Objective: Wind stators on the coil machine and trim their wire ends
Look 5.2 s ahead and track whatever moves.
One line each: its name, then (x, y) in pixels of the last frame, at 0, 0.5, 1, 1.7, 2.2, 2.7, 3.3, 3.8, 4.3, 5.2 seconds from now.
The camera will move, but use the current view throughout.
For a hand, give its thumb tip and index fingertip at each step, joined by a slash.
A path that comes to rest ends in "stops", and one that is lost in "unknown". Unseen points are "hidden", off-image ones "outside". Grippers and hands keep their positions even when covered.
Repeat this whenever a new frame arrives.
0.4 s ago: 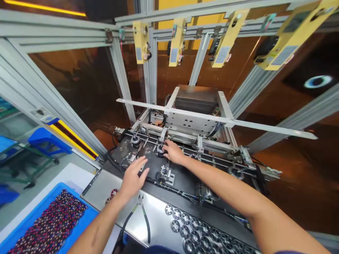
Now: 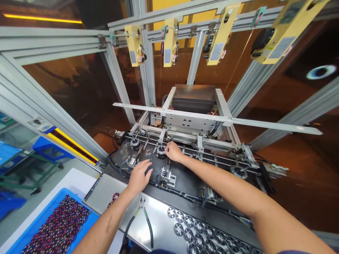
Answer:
left hand: (150, 168)/(153, 163) (158, 163)/(163, 151) (158, 163)/(163, 151) (158, 161)/(161, 151) (192, 176)/(193, 167) (190, 172)/(196, 161) (209, 174)/(214, 166) (224, 185)/(241, 175) stops
right hand: (160, 149)/(162, 147) (162, 149)/(164, 149) (163, 144)/(166, 144) (192, 153)/(194, 154) (197, 157)/(199, 156) (196, 147)/(198, 147) (235, 166)/(237, 166) (241, 165)/(243, 165) (245, 161)/(247, 162) (243, 169)/(243, 170)

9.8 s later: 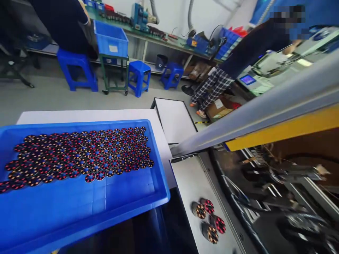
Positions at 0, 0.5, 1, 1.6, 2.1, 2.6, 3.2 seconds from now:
copper-wound stator: (199, 210) (199, 210) (199, 210) (197, 204) (192, 192) hidden hidden

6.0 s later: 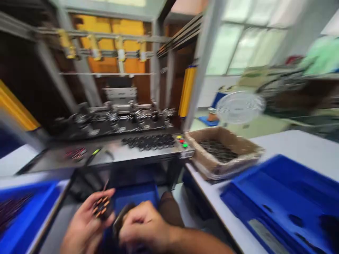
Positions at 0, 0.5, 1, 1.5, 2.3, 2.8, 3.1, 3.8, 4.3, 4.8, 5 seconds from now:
copper-wound stator: hidden (112, 211) (109, 213) (113, 221) (110, 219) (103, 217) (103, 219) (95, 228) (102, 226) (109, 220) (110, 218)
right hand: (116, 245)/(123, 243) (115, 230)/(119, 224) (123, 207)/(125, 216) (125, 203)/(126, 214) (120, 202)/(125, 213) (114, 208)/(118, 220) (112, 211)/(115, 219) (111, 220)/(105, 232) (113, 236)/(104, 213) (117, 222)/(113, 227) (126, 214)/(118, 220)

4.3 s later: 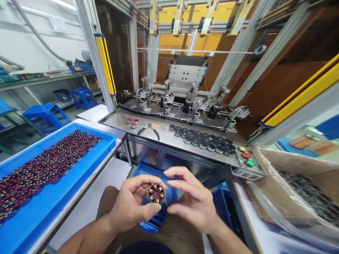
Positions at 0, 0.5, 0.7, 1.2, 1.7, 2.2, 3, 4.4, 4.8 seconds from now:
copper-wound stator: (156, 194) (162, 192) (163, 191) (161, 189) (161, 187) (157, 195) (157, 198) (149, 185) (149, 200)
left hand: (161, 206)/(160, 182) (167, 206)/(168, 185) (170, 204)/(166, 179) (169, 201)/(159, 172) (159, 194)/(166, 177) (142, 191)/(155, 181) (151, 194)/(161, 191) (146, 206)/(154, 180) (146, 180)/(168, 224)
right hand: (167, 210)/(166, 187) (171, 201)/(167, 202) (178, 199)/(172, 199) (173, 190)/(169, 195) (174, 187)/(169, 194) (171, 189)/(164, 195) (167, 193)/(161, 197) (163, 184)/(157, 191) (157, 189)/(157, 200)

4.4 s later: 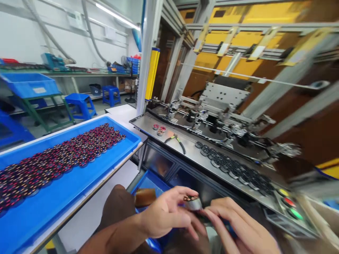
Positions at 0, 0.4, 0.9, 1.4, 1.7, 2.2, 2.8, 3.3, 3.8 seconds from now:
copper-wound stator: (192, 202) (196, 220) (198, 210) (198, 204) (190, 211) (202, 210) (197, 202) (198, 196) (199, 203)
left hand: (191, 225)/(195, 198) (188, 195)/outside (177, 188)/(192, 184) (189, 212)/(189, 186) (187, 186)/(201, 234) (180, 183)/(190, 176) (195, 210)/(190, 182) (197, 206)/(191, 189) (196, 215)/(198, 202)
right hand: (211, 207)/(204, 213) (212, 213)/(210, 225) (213, 206)/(212, 218) (213, 197)/(211, 209) (212, 204)/(209, 217) (217, 194)/(215, 208) (221, 194)/(220, 208) (216, 198)/(214, 212) (217, 213)/(191, 206)

